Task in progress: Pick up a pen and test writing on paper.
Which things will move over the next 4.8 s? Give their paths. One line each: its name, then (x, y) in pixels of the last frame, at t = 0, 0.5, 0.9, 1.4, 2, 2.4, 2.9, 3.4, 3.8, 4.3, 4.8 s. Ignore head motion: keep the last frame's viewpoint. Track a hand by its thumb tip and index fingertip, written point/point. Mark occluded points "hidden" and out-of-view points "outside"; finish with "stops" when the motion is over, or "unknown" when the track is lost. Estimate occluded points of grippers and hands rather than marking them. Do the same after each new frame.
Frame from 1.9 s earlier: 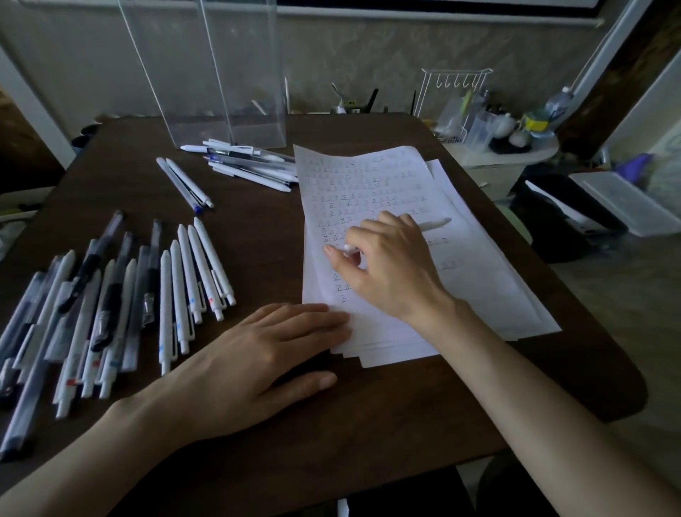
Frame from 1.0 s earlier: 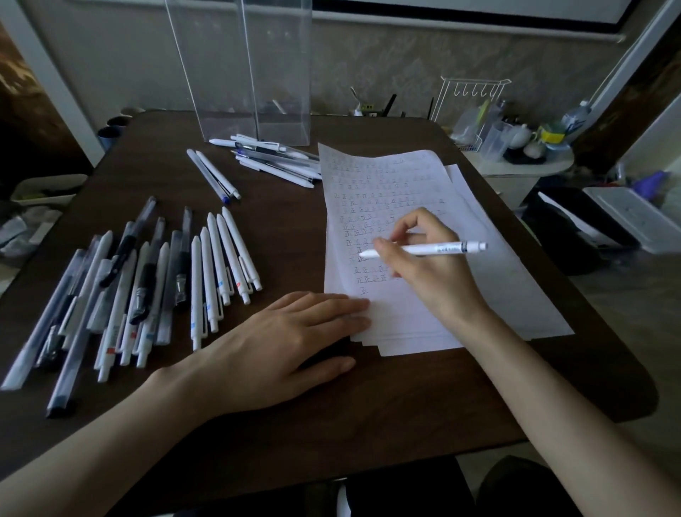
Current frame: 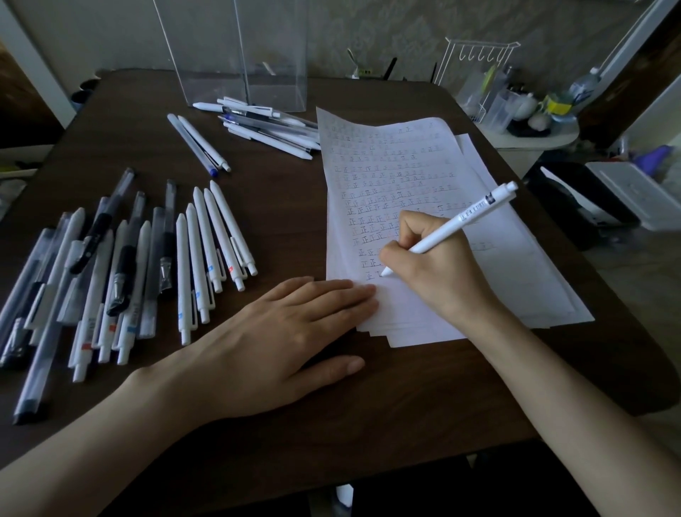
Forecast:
white retractable pen: (449, 228) (447, 228) (448, 223) (356, 277) (285, 222) (270, 231) (250, 222) stops
white retractable pen: (270, 143) (270, 143) (270, 143) (270, 143) (270, 143) (260, 136) (263, 108) (429, 228) (447, 228) (478, 206) (455, 218)
left hand: (363, 353)/(379, 294) (363, 353)/(380, 293) (364, 354)/(381, 293) (357, 351)/(372, 268) (319, 287)/(304, 233) (302, 280)/(282, 240) (290, 261)/(261, 237) (372, 364)/(388, 295) (388, 346)/(386, 300) (410, 367)/(421, 306) (407, 363)/(417, 306)
right hand: (386, 245)/(417, 254) (382, 246)/(413, 255) (386, 242)/(416, 250) (371, 236)/(353, 214) (328, 215)/(316, 178) (281, 137)/(277, 135) (291, 129)/(289, 120) (372, 240)/(423, 246) (379, 236)/(419, 248) (438, 175)/(404, 202) (383, 235)/(413, 253)

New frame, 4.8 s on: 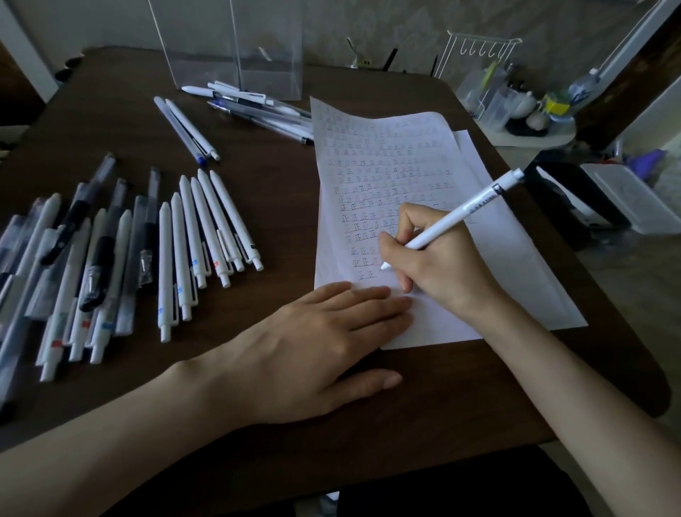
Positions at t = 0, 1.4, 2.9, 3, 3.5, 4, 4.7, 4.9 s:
white retractable pen: (453, 217) (460, 217) (243, 212) (242, 214) (242, 216) (247, 209) stops
clear pen with blue end: (249, 113) (249, 113) (249, 113) (249, 113) (246, 110) (278, 51) (442, 199) (423, 205)
left hand: (398, 368)/(410, 307) (398, 359)/(405, 316) (309, 249)/(273, 225) (306, 242)/(275, 217) (284, 223)/(254, 234) (273, 224)/(246, 228) (386, 241)/(370, 236) (358, 234)/(357, 211)
right hand: (378, 233)/(409, 252) (371, 230)/(401, 244) (322, 166)/(308, 164) (296, 137)/(287, 137) (267, 118)/(275, 106) (286, 94)/(296, 111) (405, 212)/(396, 215) (413, 200)/(401, 206)

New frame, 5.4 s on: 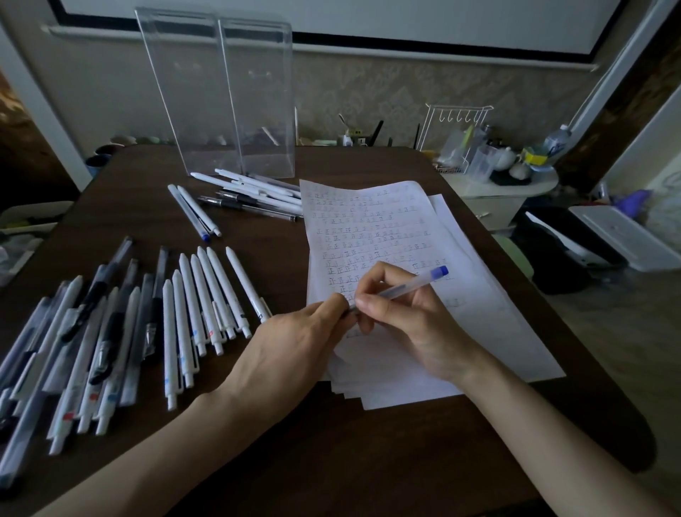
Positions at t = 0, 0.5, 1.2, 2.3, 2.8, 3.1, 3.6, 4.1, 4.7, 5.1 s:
clear pen with blue end: (396, 291) (422, 275) (425, 278) (450, 279) (410, 295) (460, 323) outside outside hidden hidden
left hand: (358, 314)/(350, 320) (360, 343)/(333, 286) (356, 356)/(338, 302) (355, 334)/(341, 329) (348, 327)/(334, 329) (397, 365)/(375, 367) (649, 453)/(598, 459) (636, 492)/(642, 422) (506, 363)/(486, 325) (273, 306)/(273, 286)
right hand: (357, 301)/(359, 306) (373, 273)/(378, 286) (381, 290)/(406, 306) (384, 272)/(406, 294) (339, 313)/(364, 314) (372, 344)/(402, 349) outside outside (585, 330)/(579, 344) (327, 244)/(330, 255)

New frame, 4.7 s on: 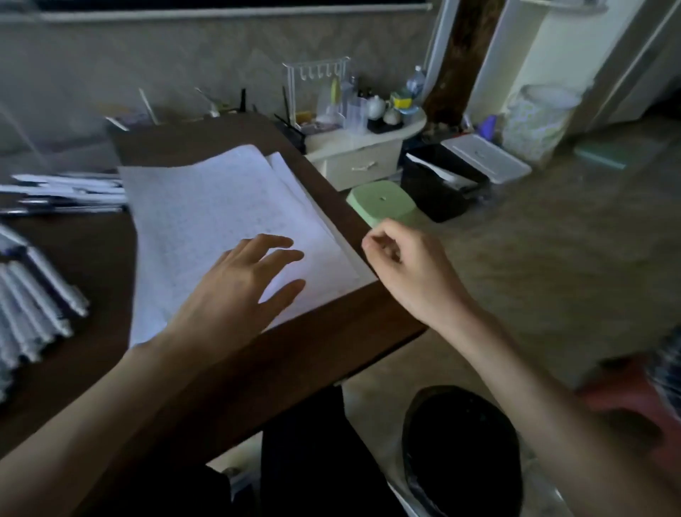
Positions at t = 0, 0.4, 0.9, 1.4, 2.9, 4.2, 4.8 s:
clear pen with black grip: (62, 210) (62, 210) (70, 209) (134, 258) (252, 228) (248, 229) (221, 242)
left hand: (308, 283)/(303, 258) (81, 297)/(92, 280) (92, 312)/(92, 296) (87, 281)/(80, 257) (203, 340)/(212, 293) (198, 335)/(208, 284) (158, 290)/(158, 278)
right hand: (366, 239)/(368, 252) (145, 225)/(152, 235) (83, 202)/(94, 200) (137, 254)/(140, 250) (205, 257)/(230, 263) (215, 269)/(231, 268) (189, 237)/(193, 259)

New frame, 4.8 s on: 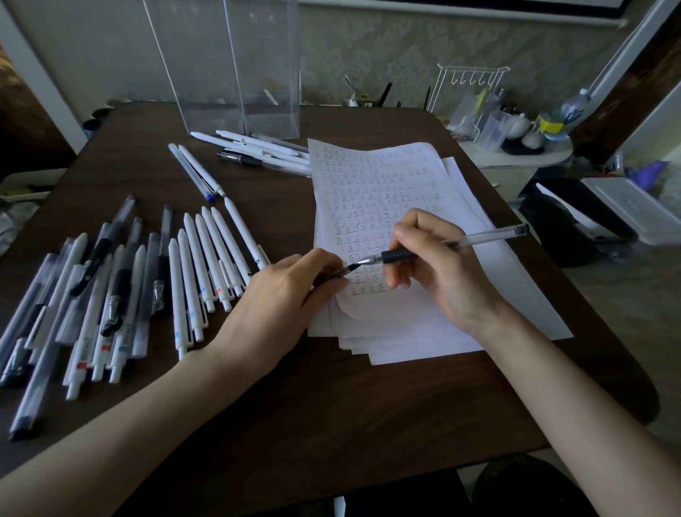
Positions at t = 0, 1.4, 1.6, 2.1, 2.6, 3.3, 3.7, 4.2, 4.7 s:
clear pen with black grip: (438, 247) (155, 227) (161, 232) (176, 245) (190, 257) stops
white retractable pen: (201, 171) (201, 171) (195, 167) (284, 152) (344, 176) (450, 218) (461, 241) (445, 233) (441, 233)
left hand: (348, 277)/(342, 262) (234, 255)/(212, 238) (243, 259)/(213, 216) (245, 261)/(216, 217) (367, 269)/(358, 252) (378, 302)/(360, 249) stops
right hand: (393, 231)/(392, 255) (231, 169)/(235, 177) (212, 178)/(224, 183) (305, 138)/(306, 140) (422, 189)/(408, 213) (468, 165)/(419, 193) (387, 219)/(388, 243) (388, 252)/(420, 261) (387, 252)/(420, 261)

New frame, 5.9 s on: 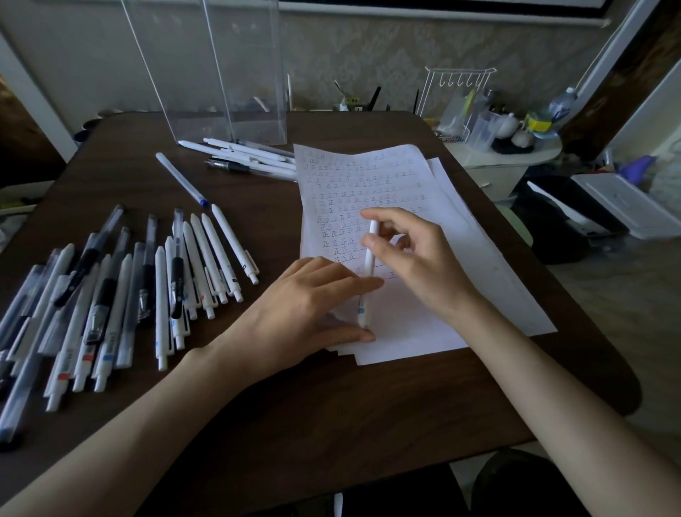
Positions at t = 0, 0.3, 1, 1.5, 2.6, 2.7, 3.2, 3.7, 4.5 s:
white retractable pen: (368, 272) (419, 267) outside hidden hidden hidden hidden hidden hidden
clear pen with blue end: (181, 179) (181, 179) (181, 179) (181, 179) (185, 159) (205, 161) (381, 247) (402, 251) (432, 247)
left hand: (376, 331)/(379, 274) (432, 345)/(435, 268) (571, 409)/(541, 329) (467, 327)/(445, 291) (252, 275)/(242, 258) (252, 268)/(240, 252) (325, 269)/(322, 262) (360, 276)/(348, 281) (359, 307)/(349, 253)
right hand: (363, 235)/(355, 213) (414, 224)/(412, 202) (606, 478)/(616, 461) (514, 293)/(501, 298) (219, 171)/(220, 176) (241, 177)/(244, 178) (393, 236)/(390, 238) (361, 265)/(362, 266) (377, 254)/(403, 270)

